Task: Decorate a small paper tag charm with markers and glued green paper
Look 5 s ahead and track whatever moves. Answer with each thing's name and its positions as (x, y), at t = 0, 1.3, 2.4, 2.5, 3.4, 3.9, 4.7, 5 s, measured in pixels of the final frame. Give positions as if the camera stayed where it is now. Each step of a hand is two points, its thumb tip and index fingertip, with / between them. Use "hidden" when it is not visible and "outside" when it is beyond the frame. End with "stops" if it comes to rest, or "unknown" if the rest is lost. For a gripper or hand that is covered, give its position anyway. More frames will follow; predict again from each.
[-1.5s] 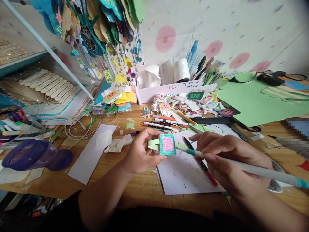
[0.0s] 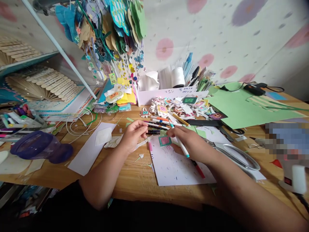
teal and pink paper tag charm: (165, 140) (165, 140) hidden hidden (166, 148) (166, 152) stops
white marker with teal ends: (180, 142) (184, 138) (179, 154) (180, 152) (169, 116) stops
black patterned marker: (155, 129) (155, 129) (155, 129) (155, 129) (155, 129) (150, 126) (179, 138) (184, 141)
white marker cap: hidden (152, 137) (161, 149) (162, 149) hidden hidden hidden hidden
left hand: (149, 128)/(148, 127) (142, 128)/(141, 132) (162, 139)/(160, 148) (162, 140)/(160, 149) (162, 154)/(164, 145) (166, 161)/(162, 149) (166, 148)/(165, 153) (169, 154)/(163, 166)
right hand: (174, 145)/(168, 140) (176, 136)/(180, 138) (162, 151)/(169, 156) (163, 150)/(170, 154) (177, 126)/(172, 122) (159, 132)/(158, 134) (162, 139)/(166, 145) (166, 145)/(171, 150)

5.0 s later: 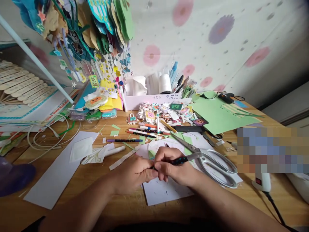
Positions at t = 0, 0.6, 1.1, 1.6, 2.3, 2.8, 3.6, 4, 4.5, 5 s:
black patterned marker: (177, 161) (176, 151) (169, 150) (168, 150) (168, 151) (167, 151) (164, 154) (164, 154) (164, 153) (169, 150)
left hand: (159, 172)/(153, 186) (156, 176)/(150, 160) (153, 170)/(149, 161) stops
right hand: (156, 161)/(161, 165) (159, 151)/(167, 155) (159, 151)/(166, 156) (159, 152)/(166, 156) (158, 152)/(165, 157) (158, 152)/(165, 157) (155, 155)/(162, 158) (155, 155)/(162, 158) (156, 154)/(163, 159) (160, 149)/(168, 155)

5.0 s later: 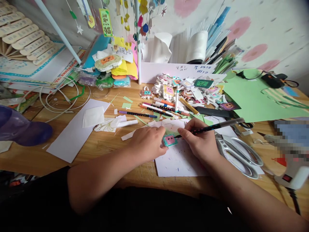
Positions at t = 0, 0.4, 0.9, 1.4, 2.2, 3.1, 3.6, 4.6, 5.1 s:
black patterned marker: (210, 128) (204, 130) (207, 132) (204, 132) (204, 132) (236, 118) (241, 125) (210, 134) (212, 137)
black marker cap: hidden hidden hidden hidden hidden hidden (156, 122) (164, 133) (163, 134)
left hand: (165, 146)/(161, 137) (165, 146)/(160, 137) (166, 146)/(161, 137) (166, 146)/(161, 137) (166, 146)/(161, 137) (162, 145)/(161, 137) (160, 124)/(166, 120) (174, 137)/(171, 122) (172, 139)/(172, 124)
right hand: (178, 127)/(187, 134) (175, 130)/(183, 136) (176, 132)/(185, 138) (176, 133)/(184, 139) (173, 134)/(181, 139) (210, 110)/(219, 120) (219, 118)/(219, 118) (200, 127)/(206, 132) (199, 128)/(205, 134)

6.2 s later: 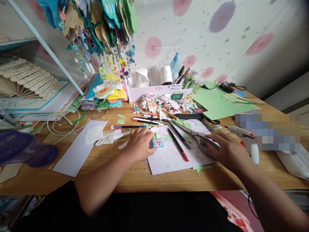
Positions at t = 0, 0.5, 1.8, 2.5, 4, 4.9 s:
teal and pink paper tag charm: (158, 143) (160, 137) (161, 140) stops
large silver scissors: (203, 139) (231, 141) (198, 154) hidden (208, 152) (201, 154)
left hand: (155, 149)/(153, 141) (157, 144)/(154, 130) (159, 147)/(154, 134) stops
right hand: (205, 143)/(203, 136) (229, 146)/(228, 134) (207, 164)/(198, 140) unknown

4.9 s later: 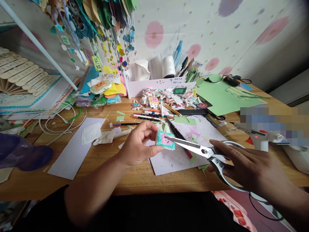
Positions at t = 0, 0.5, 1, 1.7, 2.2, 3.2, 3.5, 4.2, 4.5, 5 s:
teal and pink paper tag charm: (166, 140) (166, 140) (166, 141) (166, 140) (165, 139) (165, 136) (164, 134) (155, 124) (153, 121) (158, 126)
black patterned marker: (177, 131) (177, 131) (177, 131) (177, 131) (177, 131) (177, 131) (177, 131) (181, 132) (179, 125) (171, 153)
large silver scissors: (209, 153) (214, 153) (212, 153) (209, 154) (205, 155) (214, 136) (215, 136) (234, 146) stops
left hand: (164, 149)/(157, 132) (164, 149)/(157, 132) (164, 150)/(157, 133) (164, 149)/(157, 132) (163, 148)/(157, 133) (163, 144)/(155, 130) (162, 142)/(155, 128) (157, 131)/(147, 121) (153, 127)/(145, 119) (156, 133)/(153, 125)
right hand: (218, 159)/(211, 143) (214, 165)/(213, 141) unknown

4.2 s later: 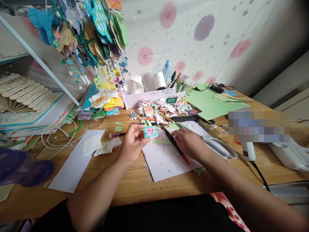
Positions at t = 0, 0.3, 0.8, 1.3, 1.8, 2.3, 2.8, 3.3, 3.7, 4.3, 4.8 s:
teal and pink paper tag charm: (150, 132) (148, 129) (152, 133) (145, 129) (154, 135) (157, 138) stops
black patterned marker: (172, 137) (169, 131) (156, 156) (156, 143) hidden (164, 125) (165, 128) (163, 127) (164, 125) stops
left hand: (152, 138)/(143, 129) (148, 135)/(141, 128) (150, 139)/(148, 133) (143, 137)/(137, 128) (154, 144)/(145, 133) (158, 146)/(150, 135) stops
right hand: (176, 138)/(171, 136) (177, 137)/(171, 133) (160, 146)/(154, 146) (161, 145)/(153, 129) (187, 124)/(179, 118) (168, 141)/(172, 139) (165, 143)/(168, 147) (166, 143)/(169, 143) stops

